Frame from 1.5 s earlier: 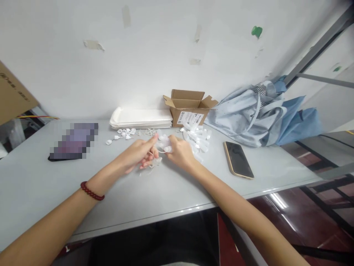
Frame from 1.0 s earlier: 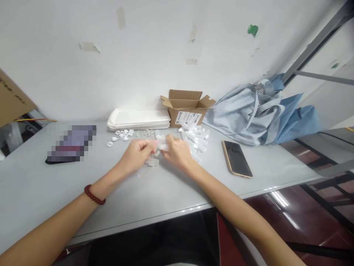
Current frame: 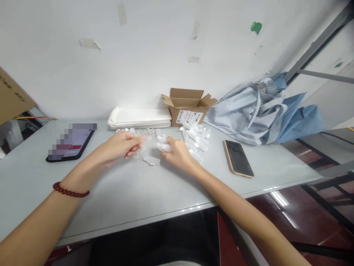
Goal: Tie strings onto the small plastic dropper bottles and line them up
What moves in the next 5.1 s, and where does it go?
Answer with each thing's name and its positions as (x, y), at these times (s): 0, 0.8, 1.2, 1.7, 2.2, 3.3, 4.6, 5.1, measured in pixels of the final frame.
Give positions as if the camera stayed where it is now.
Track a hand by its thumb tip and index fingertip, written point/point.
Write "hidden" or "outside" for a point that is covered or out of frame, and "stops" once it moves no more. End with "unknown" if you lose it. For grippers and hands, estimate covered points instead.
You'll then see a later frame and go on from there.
bunch of small clear dropper bottles: (164, 146) (177, 132) (184, 130) (177, 132) hidden hidden hidden hidden
small tangle of white strings: (151, 160) (151, 158) (154, 129) hidden hidden hidden hidden hidden
left hand: (147, 140)/(138, 149) (148, 165)/(144, 166) (151, 130)/(152, 125) (172, 143)/(162, 143) (174, 145)/(166, 136) (181, 144)/(175, 144) (193, 144)/(191, 145) (176, 137)/(166, 141)
right hand: (164, 151)/(165, 147) (175, 137)/(179, 135) (184, 134)/(187, 131) (174, 138)/(178, 130) (178, 139)/(178, 125) (207, 141)/(207, 143) (194, 129)/(192, 131) (205, 121)/(204, 117)

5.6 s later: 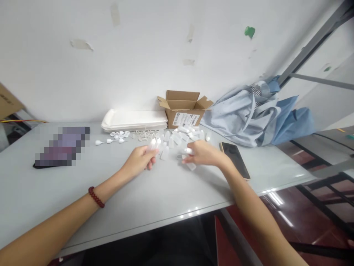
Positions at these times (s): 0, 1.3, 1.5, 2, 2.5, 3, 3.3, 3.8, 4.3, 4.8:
bunch of white-capped dropper bottles: (189, 156) (170, 151) (171, 148) (174, 147) (174, 146) (168, 153) (168, 152) (170, 149) (179, 140) (171, 153)
left hand: (158, 150)/(153, 160) (158, 153)/(159, 157) (154, 150)/(153, 157) (159, 155)/(157, 163) (160, 157)/(160, 159) (163, 160)/(162, 170) (158, 152)/(157, 157) (162, 153)/(160, 154) (154, 149)/(156, 149) (161, 158)/(159, 161)
right hand: (185, 160)/(194, 156) (163, 162)/(165, 151) (168, 157)/(168, 145) (171, 155)/(170, 146) (168, 154)/(168, 147) (166, 154)/(164, 150) (166, 153)/(165, 148) (168, 151)/(167, 148) (172, 148)/(177, 140) (166, 163)/(167, 154)

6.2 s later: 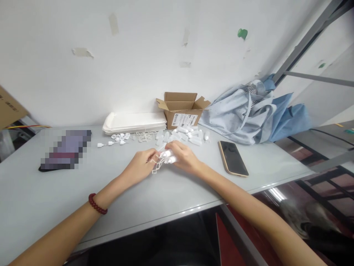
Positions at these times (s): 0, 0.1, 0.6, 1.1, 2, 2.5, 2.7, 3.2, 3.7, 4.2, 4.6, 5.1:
bunch of white-capped dropper bottles: (169, 157) (169, 156) (173, 149) (168, 157) (168, 155) (169, 157) (169, 157) (170, 154) (167, 159) stops
handful of white bottle caps: hidden hidden (146, 146) (148, 156) (149, 158) (148, 154) (147, 153) (146, 148) (151, 156) hidden hidden hidden
left hand: (160, 155)/(158, 162) (161, 158)/(161, 157) (147, 144)/(150, 147) (161, 158)/(162, 154) (162, 157)/(160, 162) (160, 158)/(154, 164) (161, 160)/(156, 163) (148, 144)/(151, 145) (163, 161)/(164, 157) (163, 162)/(163, 162) (164, 155)/(154, 164) (165, 157)/(157, 165)
right hand: (170, 155)/(165, 152) (169, 155)/(165, 152) (170, 151)/(169, 144) (167, 166)/(162, 154) (169, 161)/(165, 153) (169, 165)/(166, 158) (169, 165)/(167, 159) (171, 157)/(167, 150) (167, 164)/(166, 158) (168, 162)/(168, 159) (168, 157)/(167, 157) (171, 154)/(169, 157)

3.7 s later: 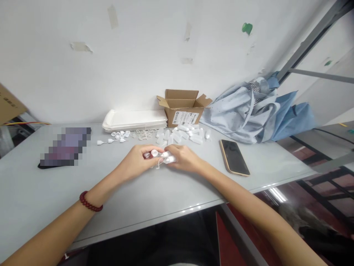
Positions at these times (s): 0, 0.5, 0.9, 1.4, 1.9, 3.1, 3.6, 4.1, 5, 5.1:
left hand: (164, 159)/(165, 155) (164, 160)/(163, 160) (165, 153)/(154, 162) (165, 155)/(158, 163) (163, 154)/(154, 165) (169, 163)/(165, 161) (168, 162)/(167, 155) (167, 161)/(164, 162) (166, 159)/(165, 153) (166, 159)/(165, 156)
right hand: (168, 162)/(166, 156) (168, 161)/(168, 158) (169, 155)/(168, 155) (171, 153)/(169, 155) (170, 155)/(168, 156) (173, 154)/(168, 150) (174, 153)/(170, 148) (171, 155)/(169, 150) (164, 161)/(167, 155) (164, 160)/(166, 154)

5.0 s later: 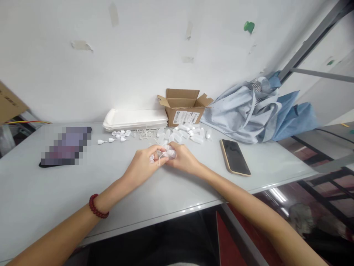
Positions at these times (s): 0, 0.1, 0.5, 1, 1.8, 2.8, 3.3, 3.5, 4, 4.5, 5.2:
handful of white bottle caps: (152, 158) (153, 158) (154, 159) (151, 158) (143, 154) (125, 135) (120, 137) (120, 137) (122, 138) (125, 137) hidden
left hand: (166, 158)/(166, 153) (167, 158)/(166, 155) (165, 156)/(162, 162) (164, 152)/(157, 165) (152, 144)/(154, 151) (130, 135)/(128, 134) (122, 151)/(109, 146) unknown
right hand: (164, 161)/(168, 155) (165, 160)/(166, 154) (172, 155)/(169, 149) (172, 153)/(168, 149) (180, 146)/(173, 141) (180, 148)/(175, 141) (178, 149)/(174, 142) (178, 149)/(174, 142) (177, 150)/(173, 143) stops

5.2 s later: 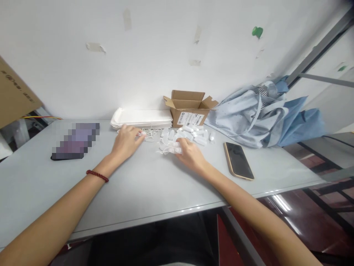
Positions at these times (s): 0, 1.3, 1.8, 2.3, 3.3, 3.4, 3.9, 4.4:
bunch of white-capped dropper bottles: (171, 148) (181, 139) (195, 131) (179, 137) hidden hidden hidden hidden
left hand: (144, 135)/(142, 135) (151, 139)/(147, 148) (147, 130)/(149, 126) (183, 163)/(176, 135) (187, 129)/(196, 128) (189, 127)/(198, 128) (191, 129)/(194, 130) (191, 123)/(188, 126)
right hand: (179, 151)/(176, 144) (188, 142)/(180, 136) (192, 134)/(194, 128) (176, 143)/(177, 132) (215, 132)/(217, 135) (216, 128)/(216, 130) (201, 134)/(199, 129) (209, 124)/(206, 120)

